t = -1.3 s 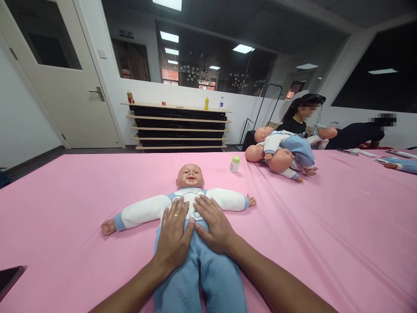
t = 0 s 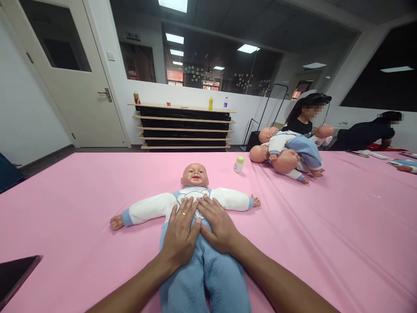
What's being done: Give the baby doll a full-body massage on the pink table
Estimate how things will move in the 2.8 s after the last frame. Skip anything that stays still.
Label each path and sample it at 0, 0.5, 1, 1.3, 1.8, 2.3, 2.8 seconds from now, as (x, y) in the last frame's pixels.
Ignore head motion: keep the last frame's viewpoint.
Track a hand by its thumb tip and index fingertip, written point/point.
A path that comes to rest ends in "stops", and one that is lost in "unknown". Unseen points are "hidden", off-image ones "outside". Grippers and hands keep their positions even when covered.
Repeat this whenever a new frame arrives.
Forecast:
baby doll in blue and white elephant outfit: (199, 233) (199, 233) (199, 236) (194, 230) (198, 226) (198, 225) (190, 223)
left hand: (197, 219)/(200, 201) (204, 227)/(209, 205) (196, 217)/(198, 201) (184, 204)/(185, 192) (175, 200)/(174, 197) (165, 197)/(158, 200) (153, 201)/(149, 202)
right hand: (200, 226)/(195, 204) (198, 231)/(190, 212) (204, 221)/(200, 202) (207, 219)/(201, 202) (213, 190)/(212, 197) (240, 191)/(241, 198) (240, 189)/(242, 194)

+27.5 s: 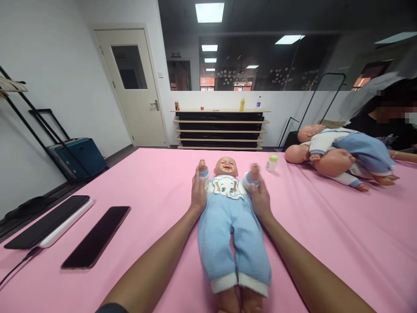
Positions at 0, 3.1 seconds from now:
right hand: (245, 189)/(246, 177) (269, 186)/(270, 180)

